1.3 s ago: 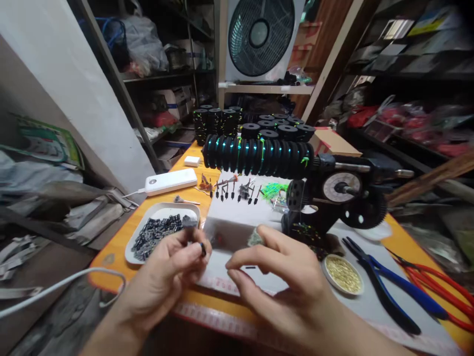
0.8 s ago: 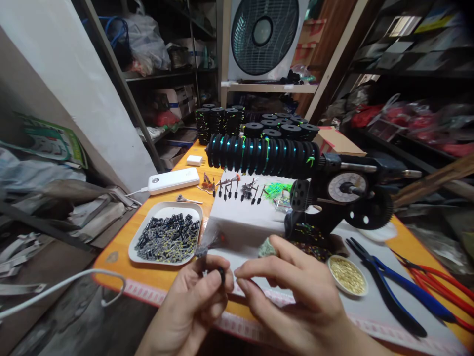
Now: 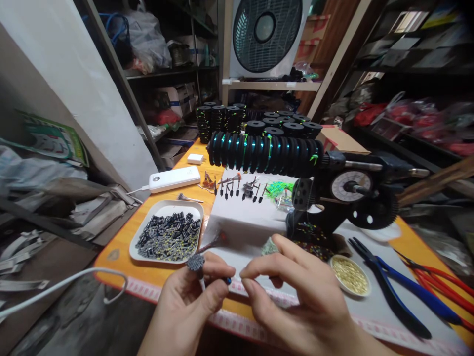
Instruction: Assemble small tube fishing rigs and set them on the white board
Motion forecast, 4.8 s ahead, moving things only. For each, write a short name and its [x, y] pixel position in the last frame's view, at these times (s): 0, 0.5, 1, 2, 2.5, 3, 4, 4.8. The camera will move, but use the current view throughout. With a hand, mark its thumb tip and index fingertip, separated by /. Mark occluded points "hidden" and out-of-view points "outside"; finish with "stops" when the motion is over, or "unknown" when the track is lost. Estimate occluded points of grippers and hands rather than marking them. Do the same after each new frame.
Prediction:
bundle of small gray tubes: [196, 263] [196, 257] [188, 266] hidden hidden [202, 257] [198, 275] [199, 276]
small black rig piece: [228, 281] [228, 281] [234, 280] [269, 228] hidden hidden hidden hidden
right hand: [255, 274]/[248, 287] [245, 281]/[226, 274] [247, 279]/[235, 279] [288, 219]/[268, 227] [242, 296]/[221, 268] [239, 276]/[233, 289] [236, 274]/[229, 284] [237, 280]/[232, 289]

